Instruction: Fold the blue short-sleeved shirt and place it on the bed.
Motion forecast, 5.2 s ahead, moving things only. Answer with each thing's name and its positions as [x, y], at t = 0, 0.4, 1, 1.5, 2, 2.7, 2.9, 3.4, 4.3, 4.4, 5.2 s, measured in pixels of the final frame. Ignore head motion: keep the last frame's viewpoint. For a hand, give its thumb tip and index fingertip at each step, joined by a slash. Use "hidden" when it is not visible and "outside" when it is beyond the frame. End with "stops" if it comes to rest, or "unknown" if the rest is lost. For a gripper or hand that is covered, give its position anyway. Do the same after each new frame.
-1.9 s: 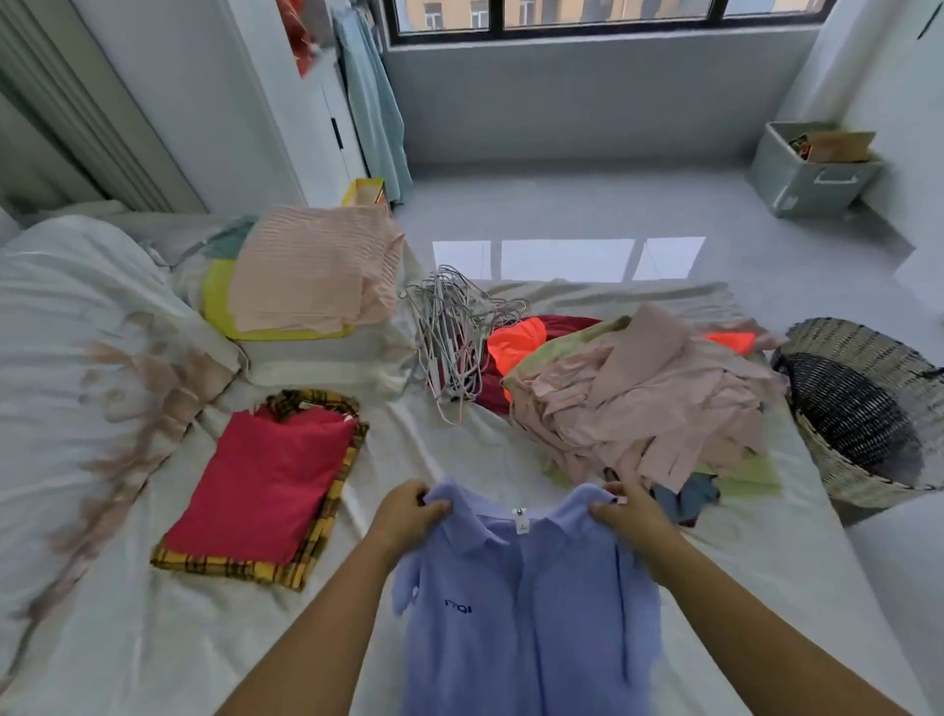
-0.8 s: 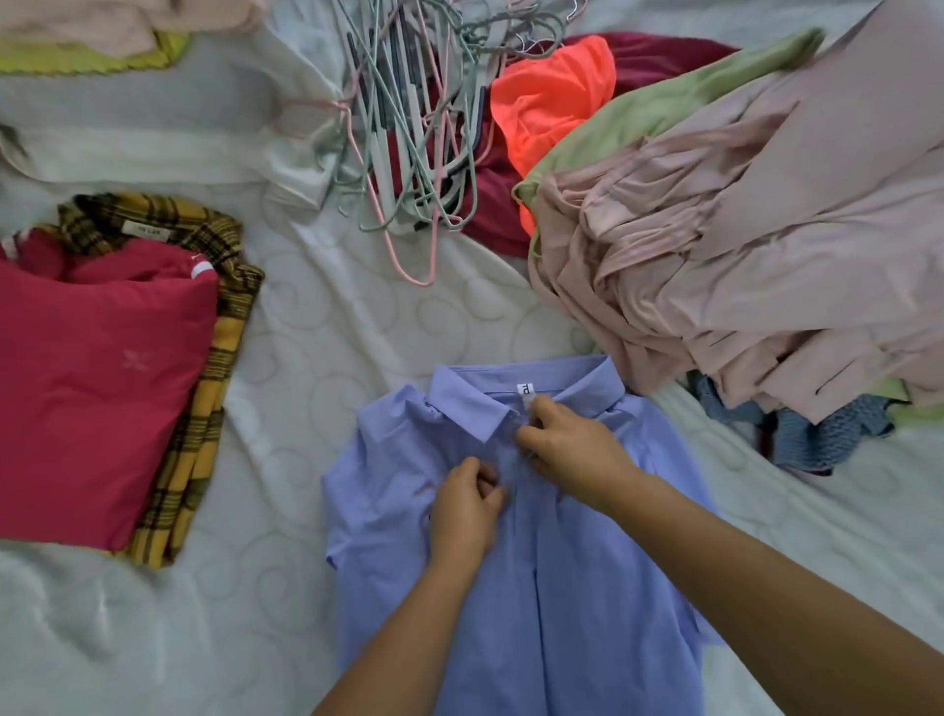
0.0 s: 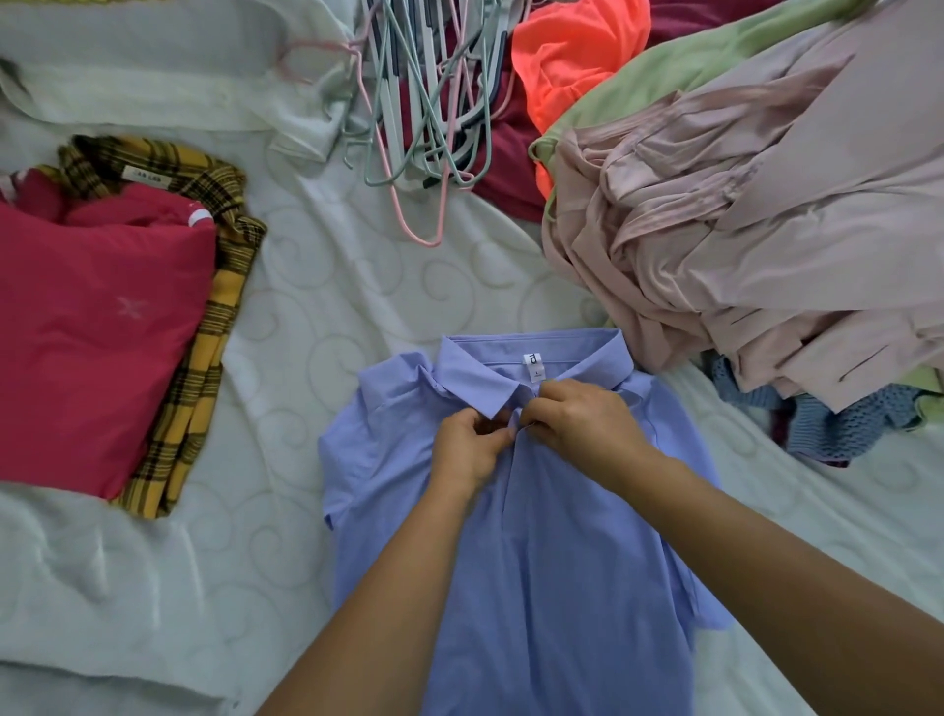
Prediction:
blue short-sleeved shirt: [524, 554] [523, 555] [522, 556] [521, 555] [522, 556] [522, 554] [522, 552] [526, 555] [526, 563] [526, 564] [527, 578]
left hand: [519, 425]/[515, 422] [510, 425]/[510, 425] [516, 432]/[513, 427] [518, 435]/[514, 432] [524, 436]/[519, 434] [518, 426]/[516, 434] [528, 440]/[517, 434] [511, 439]/[507, 431] [477, 491]/[461, 479] [478, 482]/[463, 466] [511, 408]/[508, 414]
right hand: [534, 422]/[537, 427] [525, 416]/[528, 424] [536, 404]/[540, 383] [528, 429]/[555, 419] [541, 444]/[547, 444] [533, 427]/[539, 432] [527, 429]/[539, 424] [524, 422]/[544, 425] [543, 491]/[545, 465] [539, 485]/[540, 450] [588, 444]/[586, 446]

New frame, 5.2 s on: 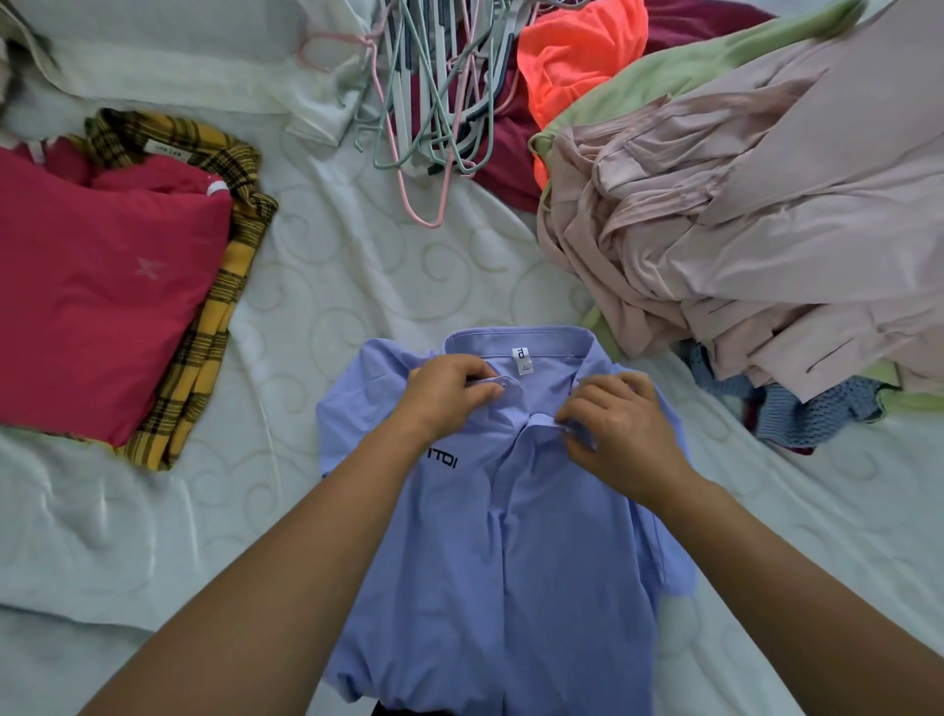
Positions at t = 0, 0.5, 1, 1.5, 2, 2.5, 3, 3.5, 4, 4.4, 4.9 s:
blue short-sleeved shirt: [506, 539] [504, 547] [502, 554] [501, 556] [502, 553] [504, 551] [502, 548] [498, 544] [501, 533] [492, 535] [482, 550]
left hand: [500, 382]/[497, 388] [483, 382]/[483, 385] [518, 385]/[519, 390] [503, 385]/[512, 388] [504, 379]/[517, 377] [518, 399]/[516, 386] [514, 385]/[519, 378] [469, 353]/[479, 340] [376, 391]/[355, 389] [363, 357]/[345, 364] [325, 345]/[316, 365]
right hand: [570, 418]/[568, 421] [560, 388]/[573, 392] [518, 378]/[524, 378] [517, 392]/[523, 389] [518, 388]/[532, 393] [520, 385]/[538, 384] [519, 383]/[539, 394] [543, 370]/[545, 355] [634, 404]/[646, 418] [639, 392]/[647, 392] [709, 371]/[700, 375]

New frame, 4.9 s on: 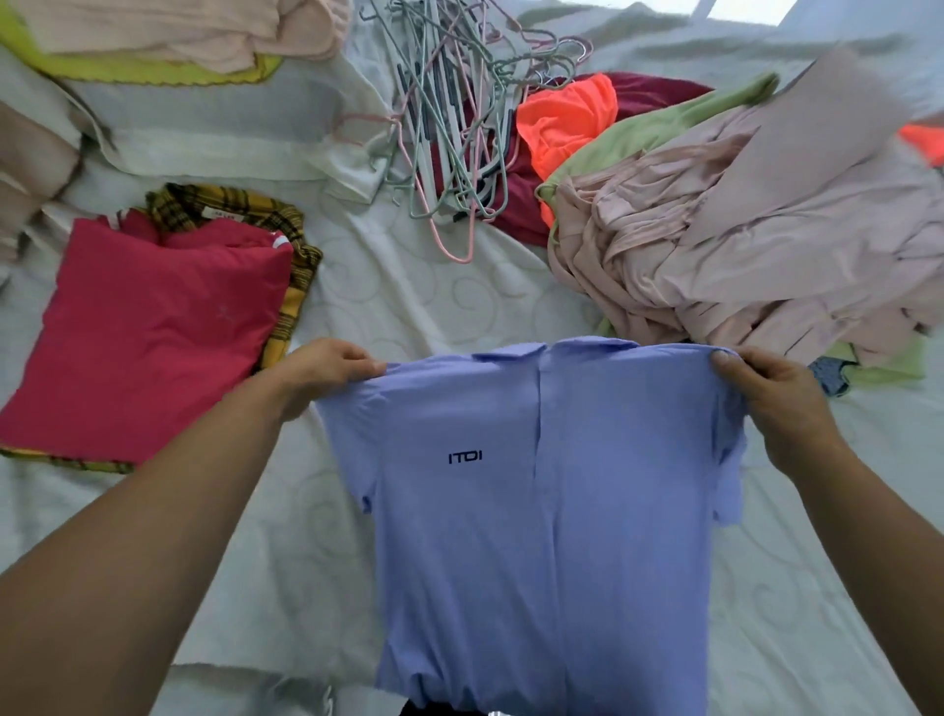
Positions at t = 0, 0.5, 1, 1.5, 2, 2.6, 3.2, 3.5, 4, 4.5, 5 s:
blue short-sleeved shirt: [546, 524] [565, 662] [834, 676] hidden [576, 527] [525, 502] [516, 449] [516, 434] [528, 413] [538, 427] [536, 440]
left hand: [389, 362]/[381, 380] [260, 382]/[266, 428] unknown
right hand: [711, 354]/[705, 358] [882, 382]/[873, 416] unknown

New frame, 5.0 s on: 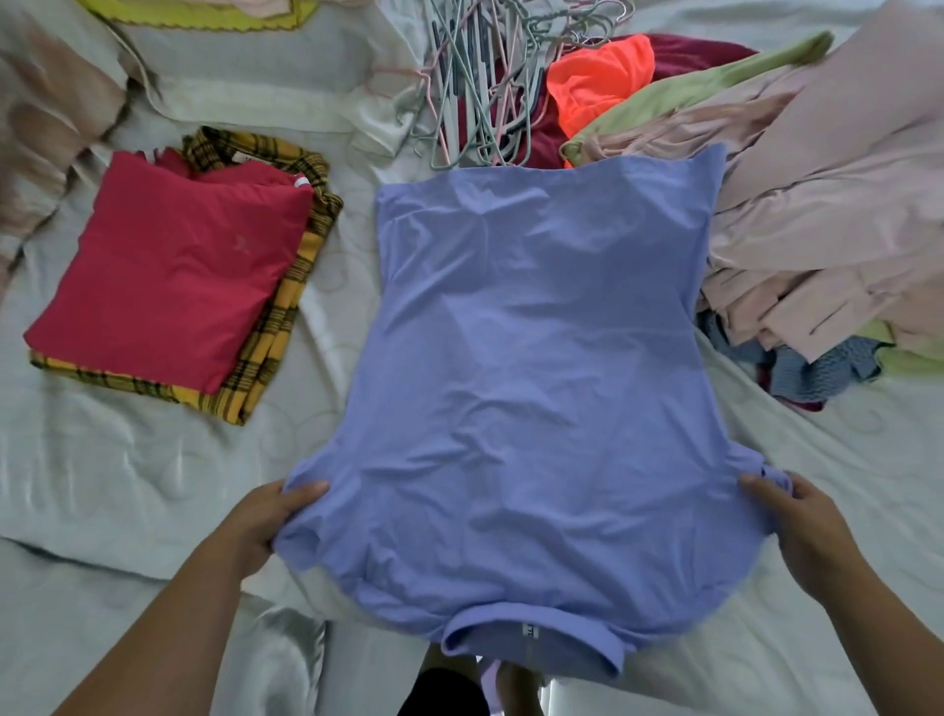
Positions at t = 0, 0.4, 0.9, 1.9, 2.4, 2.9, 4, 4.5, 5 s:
blue short-sleeved shirt: [538, 399] [545, 402] [558, 419] [570, 389] [586, 407] [585, 411] [560, 409] [553, 404] [544, 395]
left hand: [324, 486]/[330, 491] [342, 513]/[321, 507] [446, 520]/[409, 466] [395, 247]/[396, 258] [485, 341]/[466, 302] [472, 538]/[451, 560] [523, 488]/[476, 468] [534, 459]/[508, 467] [526, 462]/[494, 494]
right hand: [731, 478]/[734, 479] [799, 501]/[832, 498] [547, 515]/[528, 527] [525, 523]/[542, 532] [578, 569]/[583, 585] [600, 581]/[603, 599] [613, 513]/[610, 518] [675, 205]/[671, 228] [706, 194]/[715, 192]

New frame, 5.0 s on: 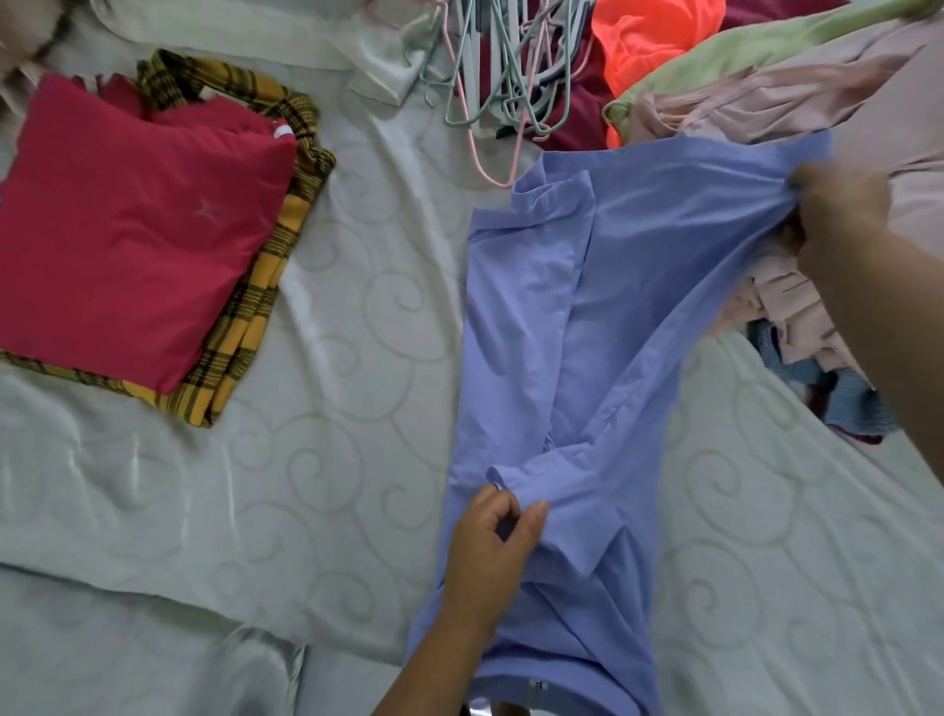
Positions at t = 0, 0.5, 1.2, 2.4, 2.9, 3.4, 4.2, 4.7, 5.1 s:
blue short-sleeved shirt: [568, 413] [550, 431] [551, 439] [567, 350] [548, 470] [548, 475] outside [119, 231] [105, 223]
left hand: [547, 501]/[507, 537] [478, 508]/[466, 520] [472, 576]/[442, 536] [487, 399]/[472, 429] [457, 582]/[457, 573] [463, 462]/[471, 453] outside outside [104, 269]/[138, 258]
right hand: [782, 179]/[793, 178] [628, 208]/[659, 181] [619, 610]/[628, 630] [663, 403]/[655, 421] [619, 570]/[621, 575] [601, 526]/[591, 520] outside [132, 293]/[167, 285] [157, 303]/[156, 306]

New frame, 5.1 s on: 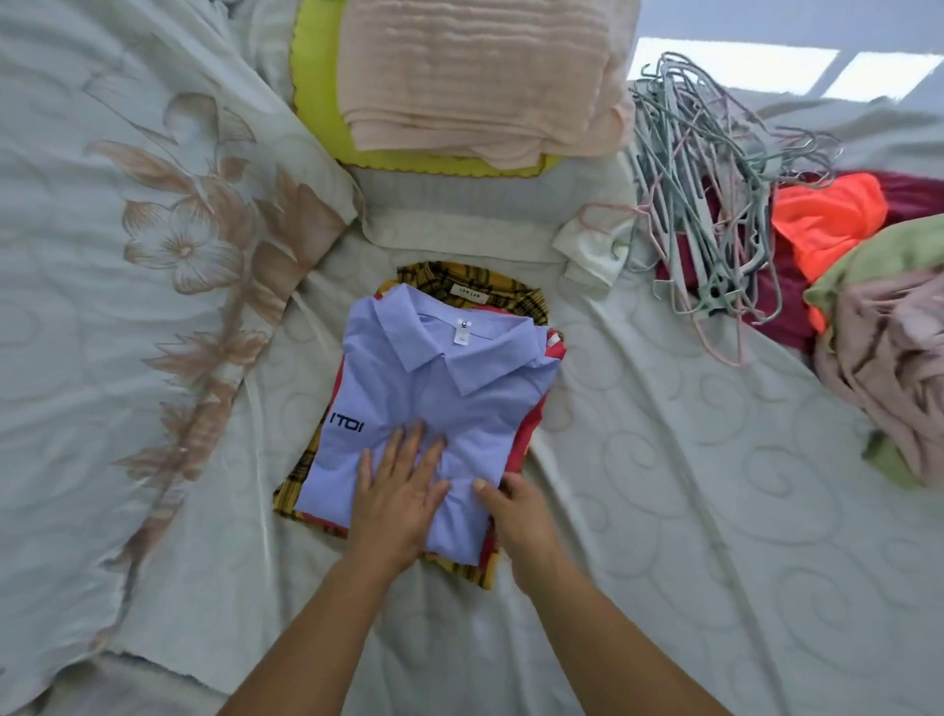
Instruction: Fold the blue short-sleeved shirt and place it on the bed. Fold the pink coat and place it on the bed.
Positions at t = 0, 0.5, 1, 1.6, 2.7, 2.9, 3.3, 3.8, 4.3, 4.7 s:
blue short-sleeved shirt: [428, 416] [450, 408] stops
pink coat: [892, 369] [892, 369] [912, 347] [885, 418] outside outside outside hidden outside outside
left hand: [444, 461]/[439, 438] [634, 468]/[640, 463] [901, 568]/[940, 596] outside unknown
right hand: [474, 485]/[470, 486] [910, 446]/[898, 443] outside outside unknown

